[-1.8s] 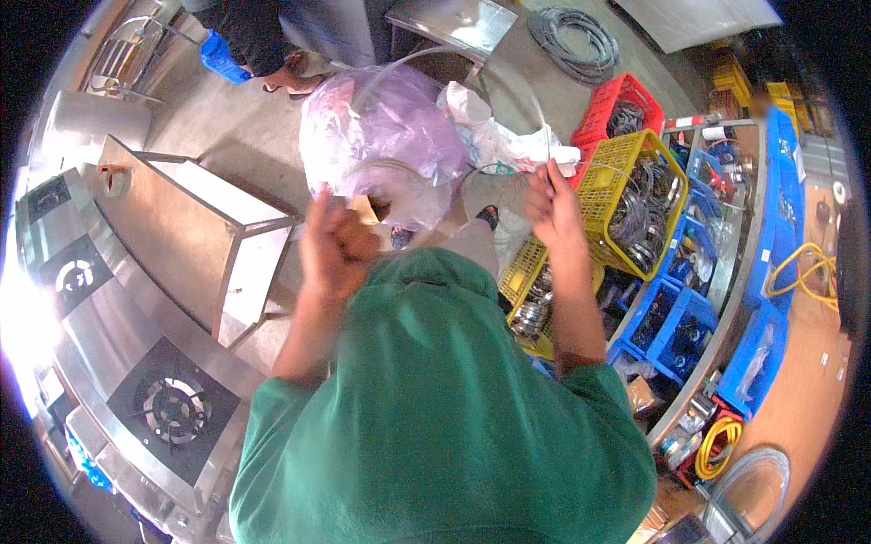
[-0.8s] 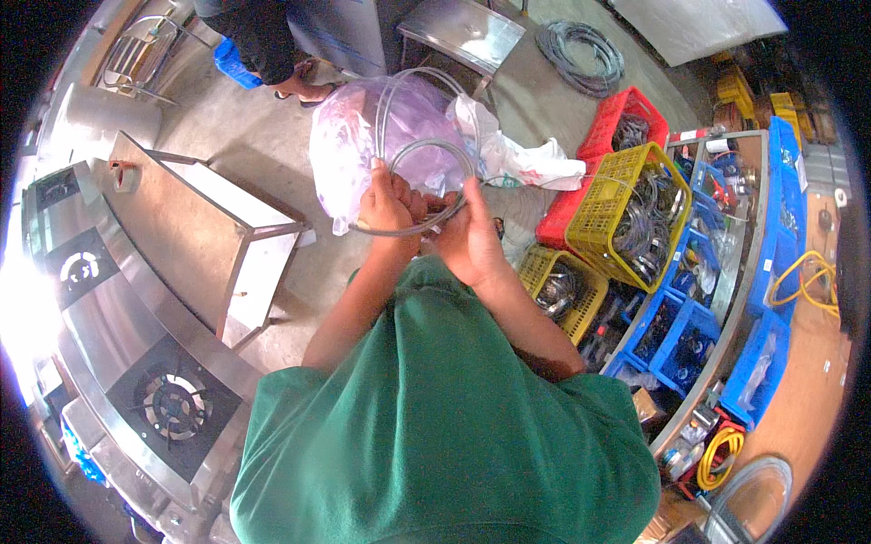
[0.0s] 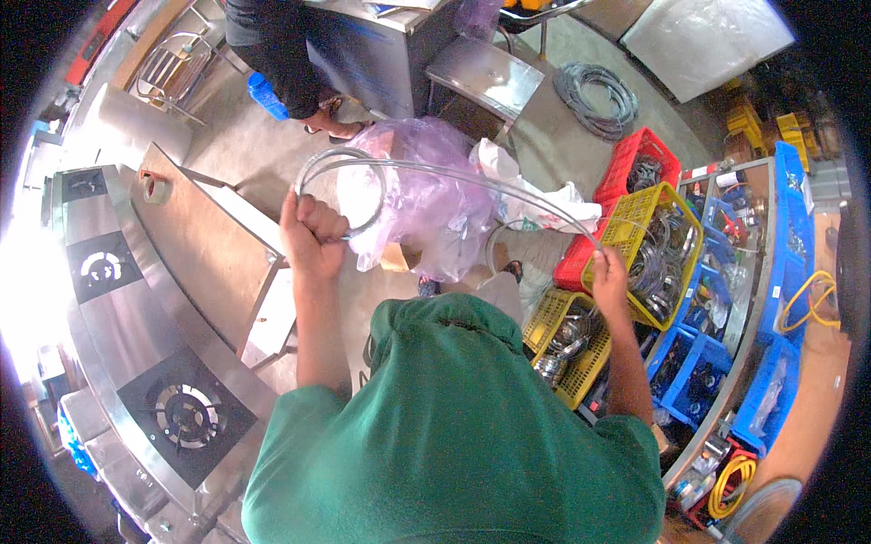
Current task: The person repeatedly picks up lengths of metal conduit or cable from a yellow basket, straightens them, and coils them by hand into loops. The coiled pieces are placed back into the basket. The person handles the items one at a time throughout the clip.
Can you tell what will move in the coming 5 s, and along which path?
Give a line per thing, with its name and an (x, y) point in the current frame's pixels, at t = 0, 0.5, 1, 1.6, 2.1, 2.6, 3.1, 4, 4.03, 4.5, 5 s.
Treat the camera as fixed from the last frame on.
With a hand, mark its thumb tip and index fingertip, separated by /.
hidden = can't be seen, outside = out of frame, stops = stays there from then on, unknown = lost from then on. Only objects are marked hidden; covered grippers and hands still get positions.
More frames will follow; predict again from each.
grey flexible cable: (351, 184) (422, 176) (447, 195) (404, 183) (403, 140) (466, 163) (466, 163) (459, 196) (457, 197) (463, 246) (460, 257)
left hand: (289, 190)/(299, 220) (357, 184)/(367, 225) (389, 186)/(403, 224) (344, 171)/(362, 200) (333, 138)/(349, 177) (394, 151)/(413, 195) (397, 155)/(430, 186) (415, 159)/(436, 193) (415, 161)/(435, 194) (423, 213)/(443, 241) (415, 251)/(429, 278)
right hand: (593, 254)/(596, 253) (532, 203)/(519, 205) (487, 207)/(471, 219) (497, 272)/(485, 267) (551, 250)/(559, 250) (554, 185)/(544, 179) (496, 196)/(481, 191) (452, 195)/(454, 186) (455, 193)/(454, 187) (477, 224)/(468, 219) (584, 201)/(564, 195)

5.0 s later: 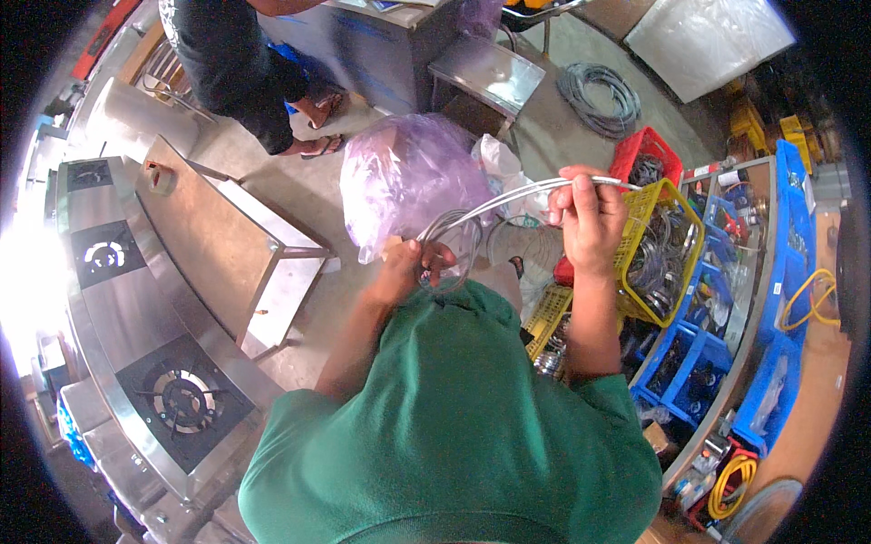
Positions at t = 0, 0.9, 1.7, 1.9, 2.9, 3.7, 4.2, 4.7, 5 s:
grey flexible cable: (456, 238) (443, 221) (440, 221) (438, 227) (458, 281) (457, 299) stops
left hand: (412, 235)/(426, 262) (405, 221)/(425, 242) (415, 221)/(433, 238) (412, 223)/(428, 241) (433, 241)/(456, 253) (449, 257)/(462, 270) (443, 260)/(462, 271) (452, 257)/(467, 274) (450, 256)/(460, 275)
right hand: (576, 180)/(557, 175) (467, 256)/(475, 237) (440, 268)/(449, 255) (439, 260)/(454, 249) (460, 273)/(444, 261) (452, 285)/(450, 260) (451, 292)/(450, 279) (448, 278)/(448, 232) (445, 275)/(448, 219)

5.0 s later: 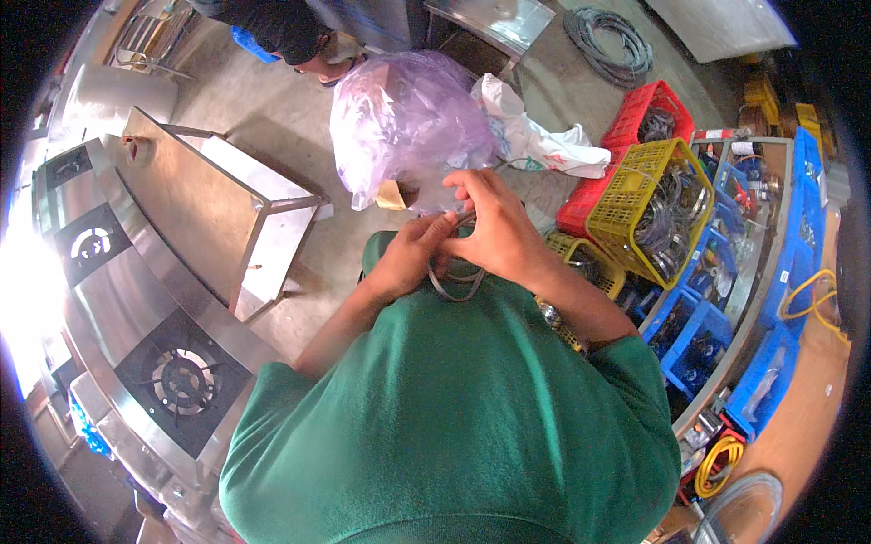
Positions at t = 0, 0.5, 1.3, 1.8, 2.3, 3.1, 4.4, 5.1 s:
grey flexible cable: (457, 260) (456, 252) (461, 255) (464, 259) (465, 256) (457, 241) (453, 243) (456, 192)
left hand: (450, 216)/(461, 236) (437, 213)/(428, 248) (442, 217)/(464, 229) (453, 228)/(459, 243) (452, 230)/(440, 263) (437, 212)/(440, 245) (441, 197)/(435, 226) (421, 147)/(428, 182)
right hand: (445, 239)/(448, 176) (504, 234)/(512, 219) (524, 233)/(545, 231) (529, 235)/(550, 233) (557, 221)/(578, 219) (514, 213)/(514, 195) (530, 203)/(530, 192) (492, 168)/(467, 177)

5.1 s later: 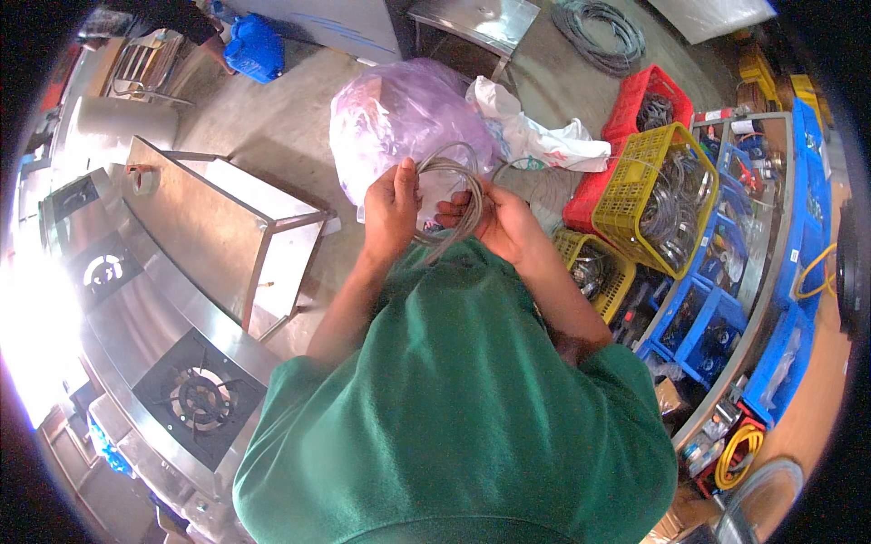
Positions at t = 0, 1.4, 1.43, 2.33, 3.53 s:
grey flexible cable: (446, 200) (451, 214) (451, 218) (456, 172) (458, 266)
left hand: (407, 160)/(418, 193) (398, 170)/(409, 203) (400, 175)/(411, 210) (397, 177)/(432, 169) (439, 314)/(450, 291)
right hand: (481, 173)/(457, 185) (532, 229)/(554, 226) (539, 233)/(566, 228) (540, 178)/(533, 195) (476, 249)/(485, 252)

